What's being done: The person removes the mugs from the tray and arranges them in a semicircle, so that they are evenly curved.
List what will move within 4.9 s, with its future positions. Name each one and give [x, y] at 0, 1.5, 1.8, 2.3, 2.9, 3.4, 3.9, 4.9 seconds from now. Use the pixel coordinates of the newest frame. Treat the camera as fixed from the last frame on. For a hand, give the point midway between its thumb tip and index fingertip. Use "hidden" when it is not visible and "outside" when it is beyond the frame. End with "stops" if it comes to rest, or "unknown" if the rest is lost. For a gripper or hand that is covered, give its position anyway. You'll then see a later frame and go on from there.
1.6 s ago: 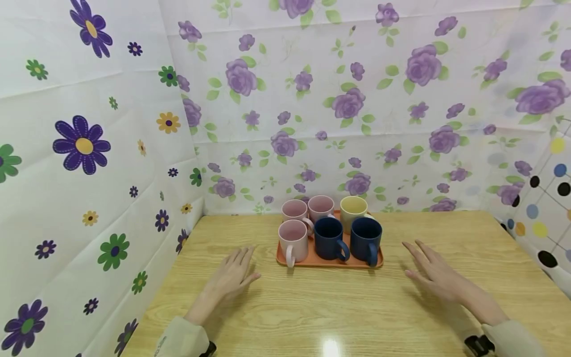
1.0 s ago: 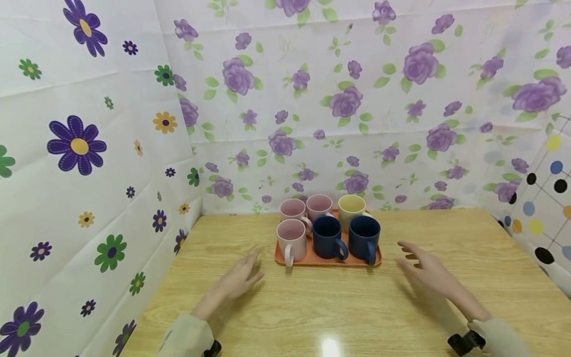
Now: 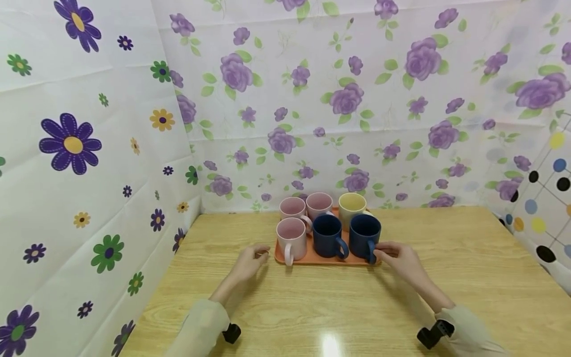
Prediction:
dark blue mug: [364, 236] [366, 240] [366, 240] [363, 240] [368, 248] [358, 260] [344, 271] [308, 302]
right hand: [368, 247] [375, 247] [374, 247] [375, 246] [383, 255] [375, 264] [362, 274] [327, 298]

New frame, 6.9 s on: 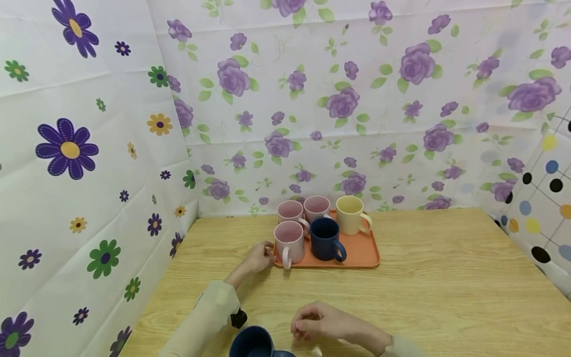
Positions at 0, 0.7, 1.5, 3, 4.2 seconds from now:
dark blue mug: [324, 239] [324, 239] [324, 239] [325, 245] [307, 282]
right hand: [291, 321] [327, 257] [336, 245] [340, 252] [331, 281]

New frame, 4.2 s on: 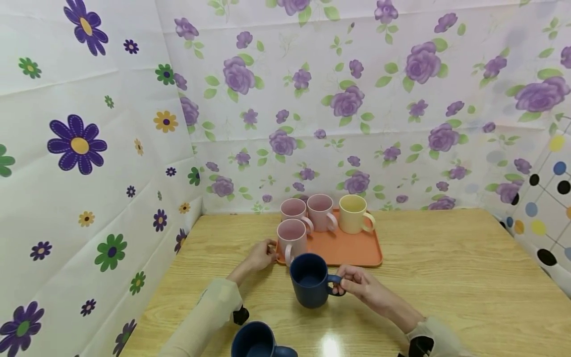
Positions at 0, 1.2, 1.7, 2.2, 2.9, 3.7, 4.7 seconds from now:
dark blue mug: [310, 280] [285, 301] [281, 304] stops
pink mug: [293, 239] [293, 239] [293, 239] [293, 239] [293, 239] [294, 240] [304, 240]
right hand: [334, 279] [308, 300] [303, 307] [301, 301] [293, 260] [290, 255] [312, 248]

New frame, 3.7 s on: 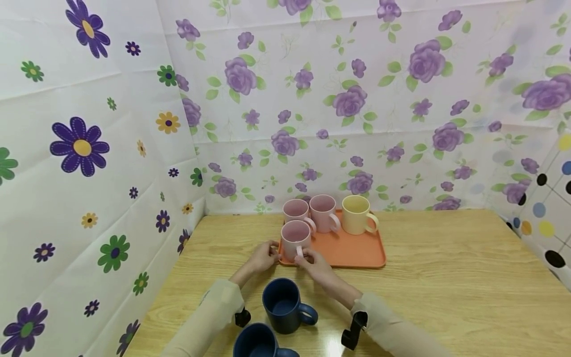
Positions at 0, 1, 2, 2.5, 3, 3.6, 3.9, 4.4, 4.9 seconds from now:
pink mug: [296, 241] [307, 241] [309, 270] [308, 274] stops
right hand: [292, 256] [314, 249] [321, 276] [321, 283] [321, 286] [324, 283] [340, 266] [368, 242] [371, 221]

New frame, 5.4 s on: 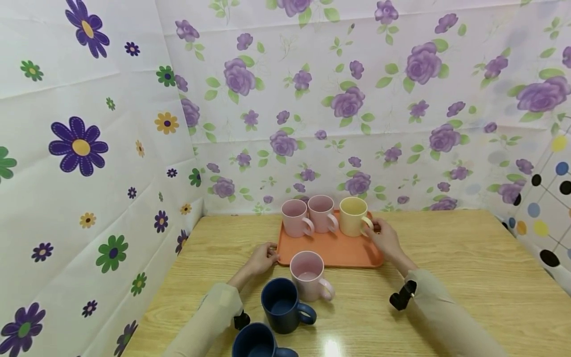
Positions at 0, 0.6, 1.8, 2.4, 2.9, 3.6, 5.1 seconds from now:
pale yellow mug: [353, 216] [355, 222] [350, 249] [349, 266] [349, 273] stops
right hand: [361, 224] [361, 232] [363, 259] [365, 276] [363, 281] [362, 283] [363, 286]

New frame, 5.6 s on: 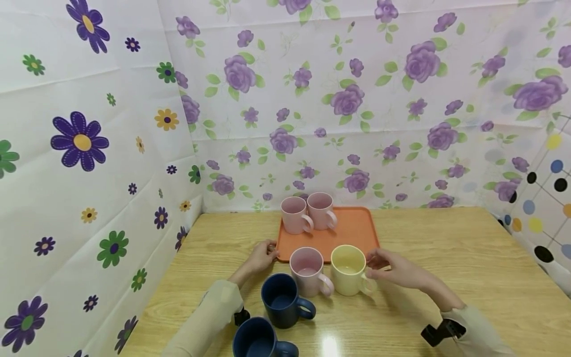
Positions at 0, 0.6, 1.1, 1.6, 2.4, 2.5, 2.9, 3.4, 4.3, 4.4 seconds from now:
pink mug: [320, 210] [320, 210] [320, 210] [320, 210] [327, 216] [329, 218] [336, 224] [344, 227] [363, 229] [366, 231]
right hand: [360, 265] [349, 235] [339, 223] [331, 219] [333, 225] [337, 226] [346, 230] [349, 231] [374, 234] [377, 235]

